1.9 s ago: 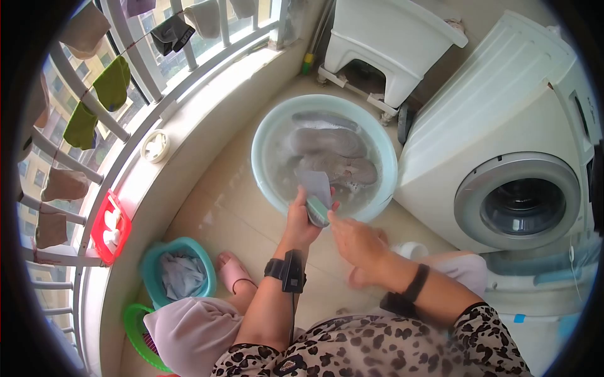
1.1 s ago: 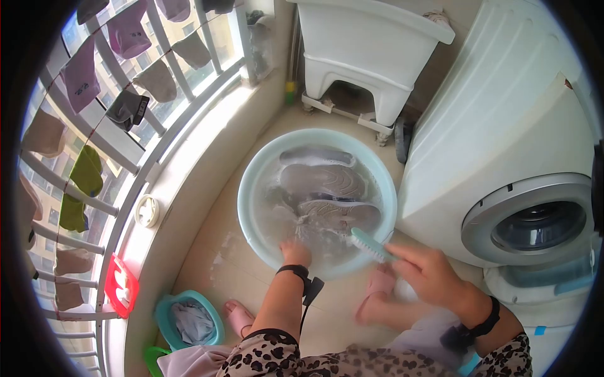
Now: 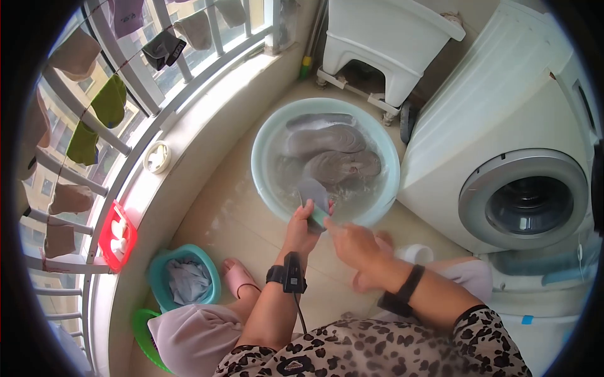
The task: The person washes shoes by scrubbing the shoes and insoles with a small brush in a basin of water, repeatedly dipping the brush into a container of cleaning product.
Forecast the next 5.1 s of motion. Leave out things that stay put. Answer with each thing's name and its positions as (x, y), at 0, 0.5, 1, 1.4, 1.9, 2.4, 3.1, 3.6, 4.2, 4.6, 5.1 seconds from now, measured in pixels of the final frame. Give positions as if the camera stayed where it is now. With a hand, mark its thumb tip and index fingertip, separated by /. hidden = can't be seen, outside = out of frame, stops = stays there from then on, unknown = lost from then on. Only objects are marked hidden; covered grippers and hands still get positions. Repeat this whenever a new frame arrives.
small mint-green scrub brush: (322, 219) (344, 197) (313, 212) (300, 217) (328, 199) (346, 179) (437, 191) (434, 267) (434, 269) stops
gray insole: (314, 198) (318, 203) (296, 218) (299, 223) (319, 217) hidden hidden (370, 192) stops
gray insole: (320, 121) (320, 121) (320, 121) (320, 121) (320, 121) (295, 128) (288, 171) (301, 162) (304, 183) (298, 188) (293, 188)
left hand: (308, 199)/(320, 196) (311, 206)/(322, 204) (298, 234)/(301, 234) (298, 235)/(299, 236) (315, 217)/(315, 220) (282, 143)/(276, 143) (290, 163)/(291, 163) (295, 164)/(295, 163) (290, 185)/(291, 184) (290, 189)/(291, 186) (290, 201)/(290, 192)
right hand: (334, 235)/(330, 222) (354, 205)/(352, 201) (333, 222)/(324, 215) (319, 228)/(311, 221) (338, 203)/(337, 203) (357, 185)/(354, 181) (448, 197)/(444, 192) (442, 271)/(439, 270) (407, 260)/(406, 259) (414, 264)/(413, 262) (443, 275)/(437, 274)

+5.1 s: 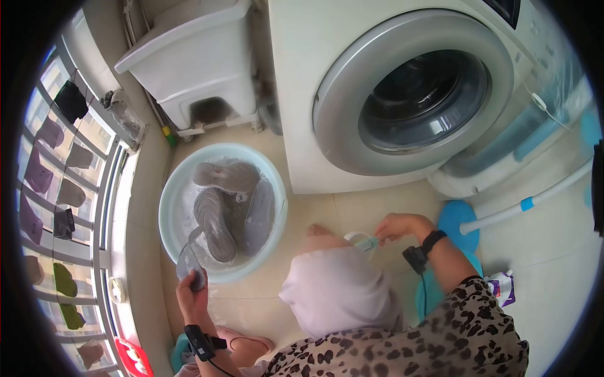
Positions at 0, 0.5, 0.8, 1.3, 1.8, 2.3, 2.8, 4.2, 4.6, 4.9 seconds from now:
small mint-green scrub brush: (369, 243) (265, 216) (177, 273) (185, 251) (191, 274) (185, 276) (190, 292) (182, 270) (176, 252) (178, 251)
gray insole: (190, 260) (178, 251) (152, 258) (172, 259) (174, 263) (170, 282) (172, 280) (195, 296) (209, 297) (208, 291)
left hand: (190, 273)/(188, 265) (183, 259)/(185, 247) (159, 262)/(166, 250) (175, 262)/(185, 247) (174, 266)/(183, 251) (159, 269)/(173, 250) (165, 272)/(176, 256) (166, 270)/(182, 254) (173, 268)/(189, 254) (174, 266)/(188, 254)
right hand: (381, 239)/(376, 239) (294, 211)/(287, 209) (200, 279)/(188, 267) (200, 262)/(192, 252) (208, 281)/(201, 270) (200, 287)/(191, 271) (212, 304)/(200, 292) (202, 280)/(190, 266) (198, 269)/(189, 253) (201, 266)/(189, 248)

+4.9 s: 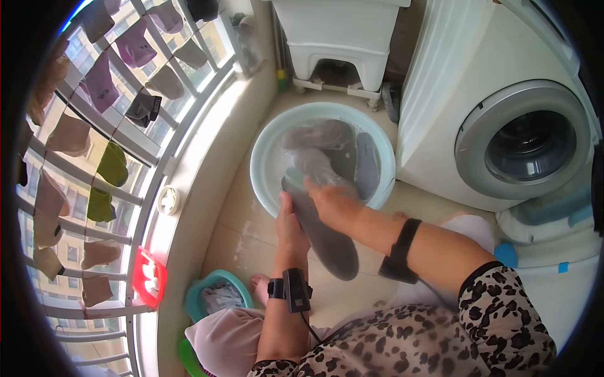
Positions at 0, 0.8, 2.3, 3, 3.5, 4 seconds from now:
small mint-green scrub brush: (298, 180) (295, 194) (298, 203) (299, 203) (317, 161) (306, 180)
gray insole: (323, 230) (320, 234) (318, 235) (314, 232) (315, 203) (317, 205)
left hand: (281, 194)/(300, 188) (276, 194)/(298, 188) (277, 193)/(299, 188) (276, 194)/(293, 190) (290, 190)/(316, 183) (284, 198)/(307, 189)
right hand: (320, 203)/(312, 182) (314, 216)/(306, 195) (324, 223)/(314, 199) (325, 223)/(314, 202) (321, 185)/(320, 164) (319, 208)/(316, 188)

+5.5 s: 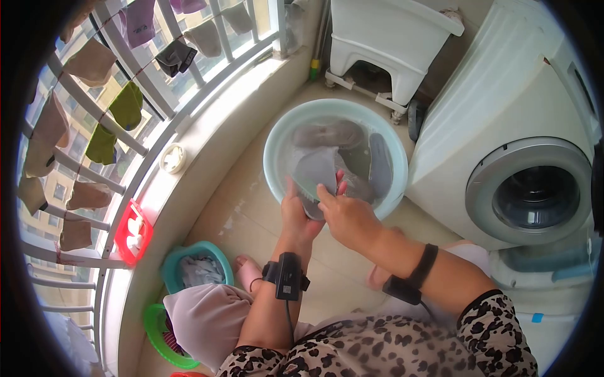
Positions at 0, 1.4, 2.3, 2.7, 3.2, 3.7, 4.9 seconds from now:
small mint-green scrub brush: (311, 192) (335, 170) (327, 176) (354, 143) (327, 167) (331, 157) (316, 186)
gray insole: (317, 181) (330, 186) (325, 208) (333, 208) (335, 173) (336, 186) (321, 217)
left hand: (289, 175)/(319, 163) (303, 173)/(335, 171) (311, 180)/(325, 177) (319, 181)/(337, 185) (298, 167)/(331, 169) (308, 179)/(326, 174) (302, 174)/(310, 165)
right hand: (325, 214)/(326, 196) (341, 193)/(335, 182) (339, 199)/(335, 180) (355, 160)/(356, 156) (339, 197)/(343, 181) (350, 185)/(341, 161) (342, 205)/(334, 185)

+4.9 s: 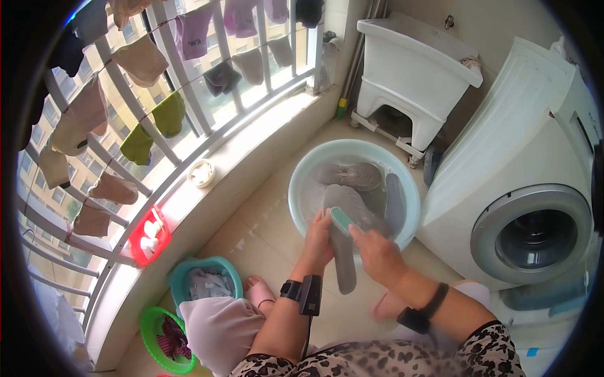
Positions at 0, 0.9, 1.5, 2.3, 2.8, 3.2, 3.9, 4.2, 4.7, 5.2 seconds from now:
small mint-green scrub brush: (343, 221) hidden hidden (316, 219) (336, 210) hidden hidden hidden (360, 214) (346, 232)
gray insole: (343, 249) (364, 200) (349, 206) (316, 204) (333, 220) (335, 214) (334, 215) (342, 205) (332, 213) (344, 233)
left hand: (331, 209)/(338, 202) (347, 189)/(353, 179) (326, 214)/(344, 211) (314, 210)/(326, 210) (337, 224)/(335, 219) (338, 234)/(331, 224) (338, 224)/(325, 214) (350, 225)/(341, 214) (317, 198)/(326, 193) (331, 206)/(350, 208)
right hand: (363, 240)/(358, 222) (356, 204)/(360, 194) (366, 182)/(365, 182) (326, 236)/(325, 228) (343, 222)/(341, 213) (352, 245)/(346, 230) (350, 217)/(346, 226) (357, 229)/(355, 226) (375, 234)/(370, 218) (357, 249)/(354, 235)

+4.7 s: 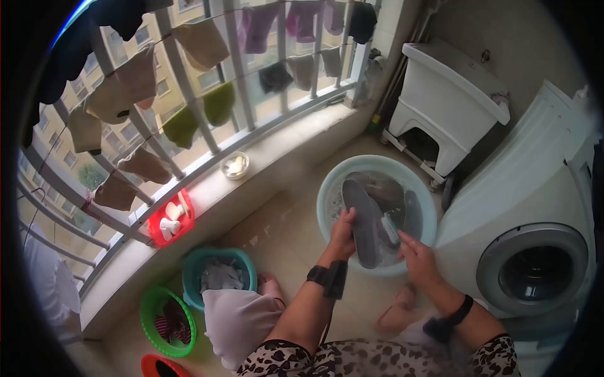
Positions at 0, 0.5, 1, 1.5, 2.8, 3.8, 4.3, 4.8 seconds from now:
small mint-green scrub brush: (392, 228) (374, 242) (393, 216) (401, 210) (374, 232) (469, 307) (448, 313) (451, 313)
gray insole: (363, 223) (370, 243) (380, 241) (384, 239) (371, 261) (345, 251) (339, 254) (352, 254)
left hand: (353, 207)/(361, 204) (363, 217)/(378, 222) (369, 219)/(380, 220) (375, 217)/(388, 219) (366, 218)/(385, 226) (338, 213)/(356, 216) (340, 219)/(351, 223) (354, 218)/(364, 223)
right hand: (403, 247)/(399, 233) (382, 260)/(380, 246) (397, 235)/(396, 222) (404, 222)/(403, 212) (379, 252)/(382, 236) (464, 317)/(465, 320) (442, 322)/(443, 324) (453, 324)/(451, 325)

